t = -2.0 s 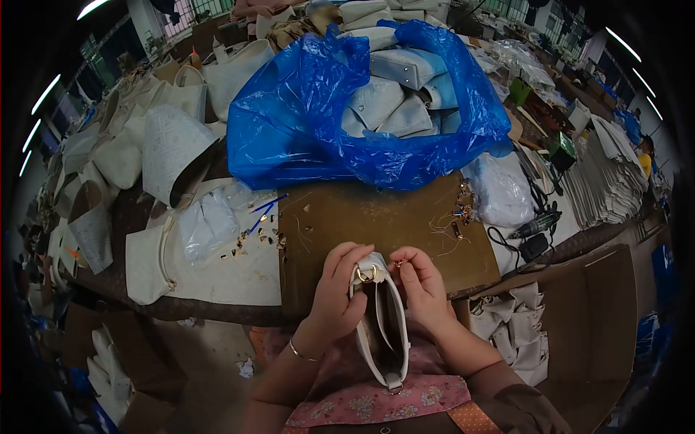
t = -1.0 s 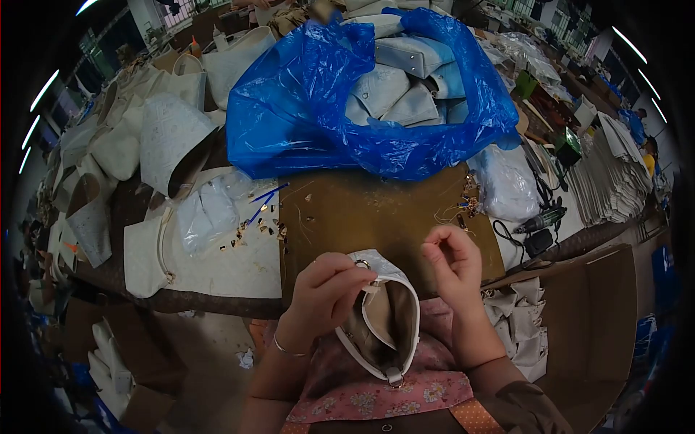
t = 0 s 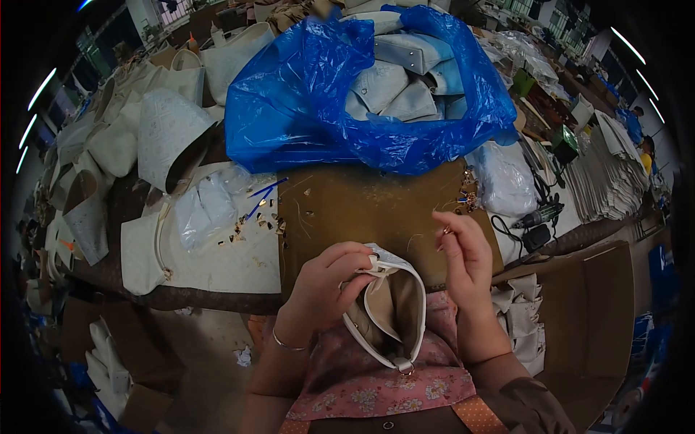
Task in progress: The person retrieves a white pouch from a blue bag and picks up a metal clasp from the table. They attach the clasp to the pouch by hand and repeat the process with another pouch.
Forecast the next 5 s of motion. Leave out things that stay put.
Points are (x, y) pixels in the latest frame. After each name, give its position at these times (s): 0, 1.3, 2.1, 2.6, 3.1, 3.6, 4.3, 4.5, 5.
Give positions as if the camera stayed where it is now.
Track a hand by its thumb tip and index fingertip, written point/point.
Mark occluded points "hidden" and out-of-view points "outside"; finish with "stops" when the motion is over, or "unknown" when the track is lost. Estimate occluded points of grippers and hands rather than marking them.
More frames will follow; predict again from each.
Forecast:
white zippered pouch: (386, 309) (384, 303) (372, 285) (373, 289) (380, 302) (384, 316) (388, 323) stops
gold metal clasp: (445, 231) (361, 252) (336, 218) (332, 228) (344, 249) (364, 283) (372, 297) (373, 289) (376, 287)
left hand: (366, 277)/(371, 266) (351, 245)/(352, 238) (321, 210)/(330, 209) (319, 224)/(324, 219) (342, 249)/(341, 239) (351, 276)/(356, 273) (371, 299)/(375, 289) (370, 292)/(372, 281) (372, 287)/(377, 276)
right hand: (443, 236)/(438, 218) (383, 264)/(381, 258) (371, 221)/(371, 213) (368, 227)/(370, 225) (372, 250)/(369, 243) (374, 286)/(374, 279) (373, 282)/(366, 277) stops

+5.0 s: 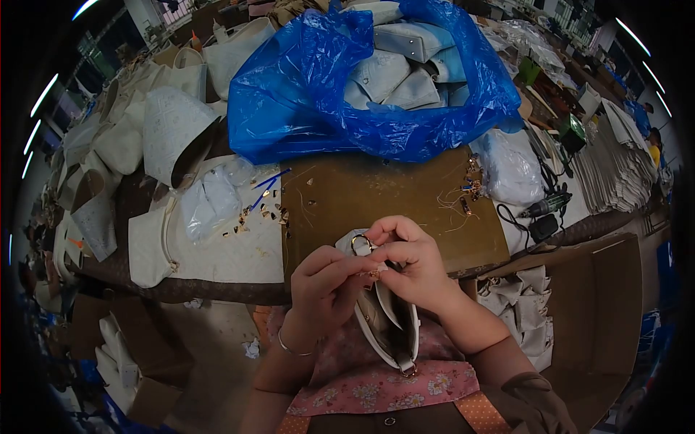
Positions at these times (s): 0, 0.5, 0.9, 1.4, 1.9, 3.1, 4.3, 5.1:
white zippered pouch: (386, 309) (383, 309) (365, 289) (368, 295) (374, 307) (133, 225) (149, 221) (149, 221)
white zippered pouch: (415, 91) (415, 91) (415, 91) (415, 91) (415, 91) (415, 91) (409, 96) (353, 330)
left hand: (368, 274)/(373, 263) (356, 264)/(356, 254) (316, 233)/(320, 230) (353, 232)/(354, 229) (353, 243)/(357, 238) (166, 257)/(155, 248) (210, 260)/(210, 257) (382, 319)/(409, 257)
right hand: (374, 268)/(367, 262) (376, 262)/(374, 254) (362, 299)/(356, 291) (388, 344)/(391, 340) (398, 359)/(393, 355) (402, 256)/(392, 243) (432, 90)/(435, 85) (381, 255)/(372, 256)

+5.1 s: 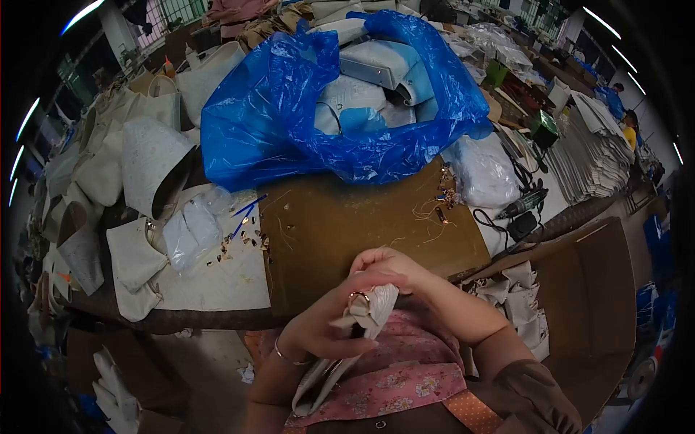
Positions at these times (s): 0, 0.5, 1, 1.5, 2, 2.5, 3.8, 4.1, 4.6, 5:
white zippered pouch: (342, 347) (341, 316) (336, 319) (330, 324) (329, 326) (329, 328) stops
gold metal clasp: hidden hidden (391, 250) (340, 294) (325, 301) (310, 308) (317, 312) (318, 312) (315, 301) (310, 282)
left hand: (367, 335)/(387, 274) (321, 260)/(308, 244) (316, 296)/(314, 262) (316, 289)/(325, 290) (322, 291)/(320, 290) (303, 297)/(305, 298) (319, 313)/(310, 301) (321, 313)/(314, 301) (321, 304)/(311, 292) (302, 278)/(303, 277)
right hand: (362, 273)/(354, 274) (444, 219)/(446, 211) (396, 252)/(387, 244) (347, 302)/(339, 289) (342, 303)/(325, 293) (332, 298)/(329, 293) (319, 298)/(310, 297) (320, 297)/(311, 297) (321, 298)/(315, 294) (327, 298)/(305, 301)

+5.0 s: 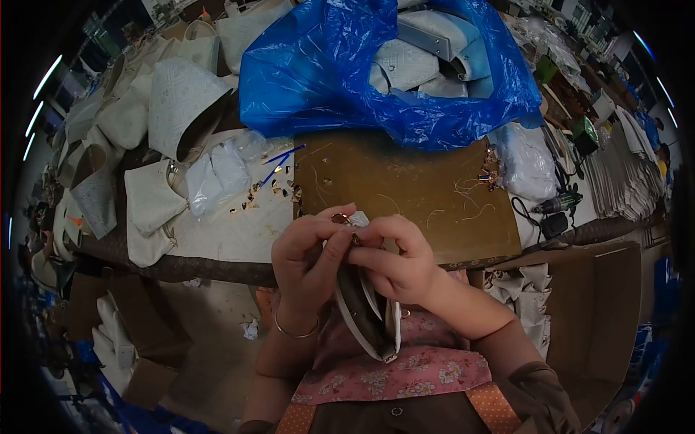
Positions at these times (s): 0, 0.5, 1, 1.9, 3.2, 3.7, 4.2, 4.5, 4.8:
white zippered pouch: (367, 298) (358, 300) (347, 314) (376, 290) (233, 219) (155, 208) stops
left hand: (347, 234)/(348, 232) (344, 227)/(344, 227) (341, 225)/(343, 228) (342, 221)/(350, 223) (207, 246)/(179, 251) (227, 236)/(225, 224) (238, 242)/(241, 238) stops
right hand: (368, 260)/(347, 260) (368, 245)/(351, 242) (367, 250)/(349, 246) (409, 359)/(404, 354) (418, 243)/(413, 248) (419, 166)/(415, 163) (393, 83)/(395, 91) (403, 89)/(403, 92) (424, 84)/(439, 74)

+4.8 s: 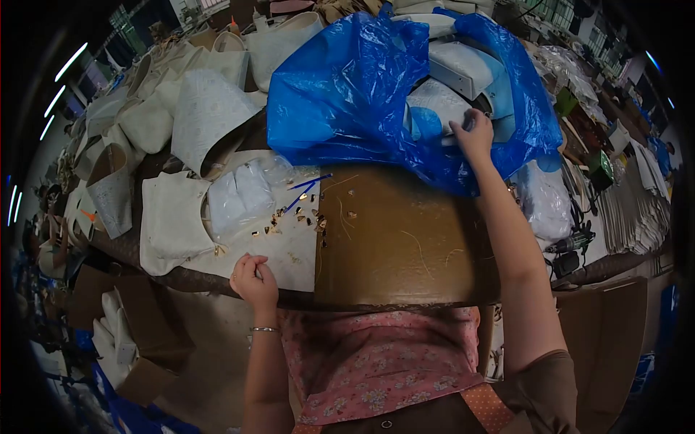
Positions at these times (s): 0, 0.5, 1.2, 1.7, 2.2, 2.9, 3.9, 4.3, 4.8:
white zippered pouch: (440, 109) (446, 127) (441, 256) (440, 332) (418, 319) (404, 325) (404, 331) (397, 330) (389, 333)
gold metal clasp: hidden hidden hidden hidden (509, 221) (419, 295) (389, 304) (378, 307) (355, 305)
large blue plastic bag: (410, 103) (412, 107) (426, 128) (417, 135) stops
left hand: (259, 263)/(264, 260) (259, 265)/(263, 262) (357, 282)/(331, 235) (381, 323)/(418, 309) (399, 308)/(404, 282) (380, 297)/(390, 282) (384, 296)/(382, 300) (371, 301)/(376, 294) (354, 297)/(356, 298)
right hand: (452, 121)/(467, 111) (451, 157)/(460, 147) (489, 281)/(482, 277) (492, 251)/(495, 242) (510, 227)/(513, 225) (423, 293)/(411, 289) (405, 307)/(395, 301) (401, 296)/(390, 288) (387, 302)/(383, 295)

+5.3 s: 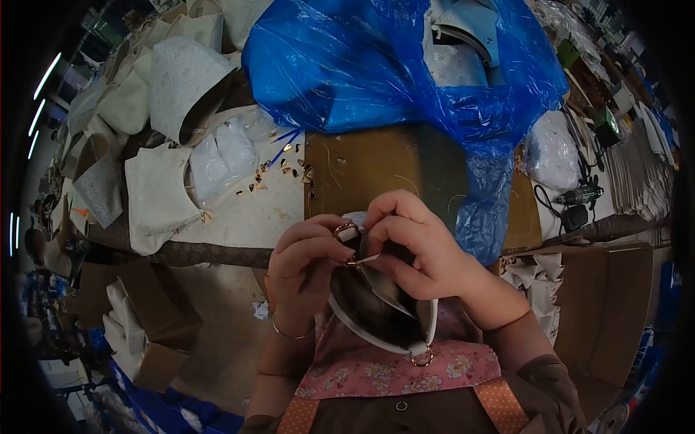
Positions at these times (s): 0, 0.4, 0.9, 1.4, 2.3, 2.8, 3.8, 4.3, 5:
white zippered pouch: (383, 295) (384, 295) (387, 296) (388, 296) (385, 292) (390, 291) (372, 289) (363, 293) (173, 171)
gold metal clasp: (351, 263) (358, 261) (374, 259) (370, 255) (363, 239) (364, 259) hidden hidden hidden
left hand: (339, 251)/(345, 253) (344, 250)/(350, 249) (372, 260)/(366, 241) (371, 253)/(366, 242) (368, 245)/(357, 231) (341, 216)/(343, 218) (325, 227)/(328, 223) (349, 282)/(340, 222) (236, 215)/(217, 191)
right hand: (383, 261)/(380, 254) (384, 259)/(379, 249) (380, 243)/(370, 236) (374, 247)/(367, 237) (373, 244)/(365, 232) (372, 245)/(360, 243) (403, 357)/(397, 353) (403, 368)/(394, 365) (448, 245)/(436, 234)

